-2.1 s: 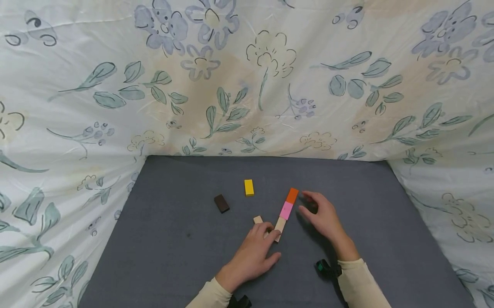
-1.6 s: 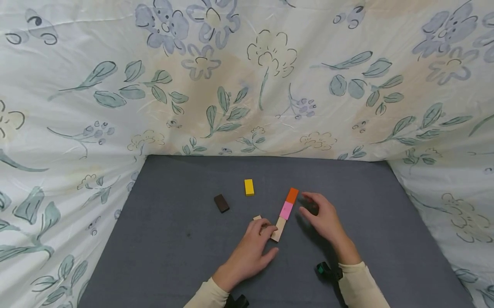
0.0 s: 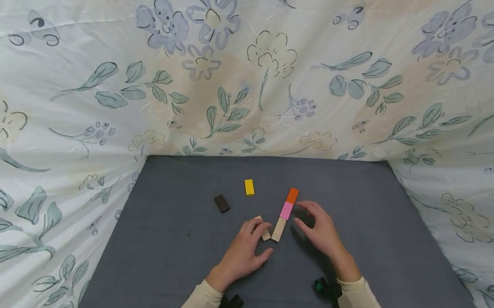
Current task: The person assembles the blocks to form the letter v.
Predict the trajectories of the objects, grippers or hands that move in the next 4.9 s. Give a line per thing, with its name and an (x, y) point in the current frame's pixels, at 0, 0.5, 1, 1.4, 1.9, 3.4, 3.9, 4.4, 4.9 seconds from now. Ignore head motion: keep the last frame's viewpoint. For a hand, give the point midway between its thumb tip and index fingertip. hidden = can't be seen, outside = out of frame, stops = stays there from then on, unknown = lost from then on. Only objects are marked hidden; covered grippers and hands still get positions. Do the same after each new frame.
left hand: (273, 239) (260, 228) (251, 222) (244, 217) (237, 214) (222, 202) stops
right hand: (298, 213) (294, 219) (291, 223) (287, 227) (284, 232) (275, 243) (272, 246) stops

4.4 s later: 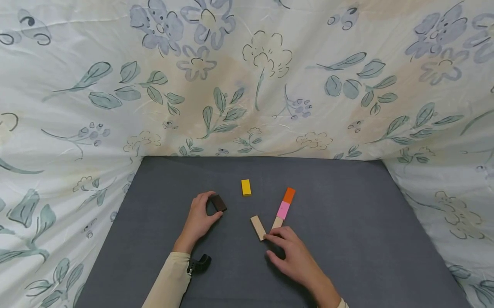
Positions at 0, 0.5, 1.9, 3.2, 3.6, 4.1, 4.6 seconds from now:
dark brown block: (218, 204) (219, 204) (220, 204) (222, 204) (224, 203) (227, 205) (229, 205)

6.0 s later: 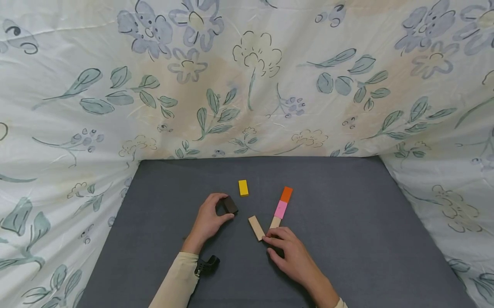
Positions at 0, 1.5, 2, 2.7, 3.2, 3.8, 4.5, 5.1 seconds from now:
dark brown block: (230, 205) (236, 205) (238, 206) (242, 205) (245, 206) (246, 207) stops
left hand: (231, 206) (238, 205) (240, 206) (244, 207) (246, 207) (248, 207) stops

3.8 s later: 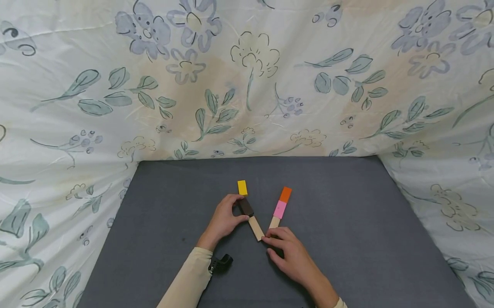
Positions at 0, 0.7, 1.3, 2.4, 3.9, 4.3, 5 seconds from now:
left hand: (247, 207) (249, 209) (249, 209) (249, 207) (247, 206) (242, 201) (236, 193)

